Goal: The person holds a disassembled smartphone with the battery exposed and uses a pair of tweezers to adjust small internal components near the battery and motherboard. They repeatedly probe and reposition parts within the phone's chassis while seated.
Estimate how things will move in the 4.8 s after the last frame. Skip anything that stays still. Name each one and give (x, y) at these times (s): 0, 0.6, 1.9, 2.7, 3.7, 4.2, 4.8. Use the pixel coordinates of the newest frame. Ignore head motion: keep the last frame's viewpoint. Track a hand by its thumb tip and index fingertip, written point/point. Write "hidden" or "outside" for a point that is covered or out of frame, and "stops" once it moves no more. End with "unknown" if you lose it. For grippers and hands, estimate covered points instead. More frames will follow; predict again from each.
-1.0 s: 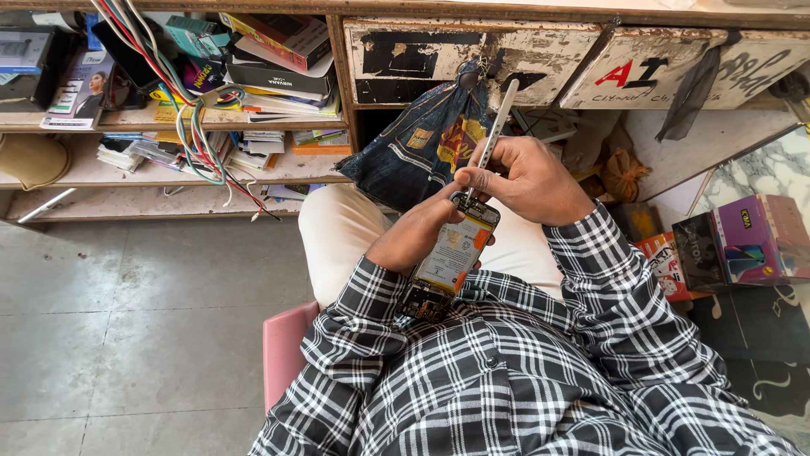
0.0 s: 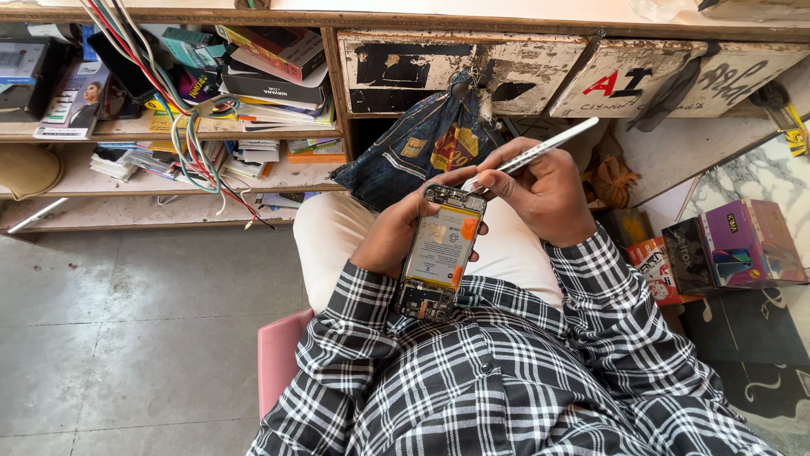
metal tweezers: (534, 152) (542, 180) (533, 183) (531, 183) (533, 196) (512, 223) (513, 225)
right hand: (486, 177)/(486, 173) (491, 199)/(493, 184) (491, 200)/(492, 185) (492, 197)/(494, 186) (490, 203)/(495, 190) (469, 225)/(480, 205) (483, 227)/(488, 208)

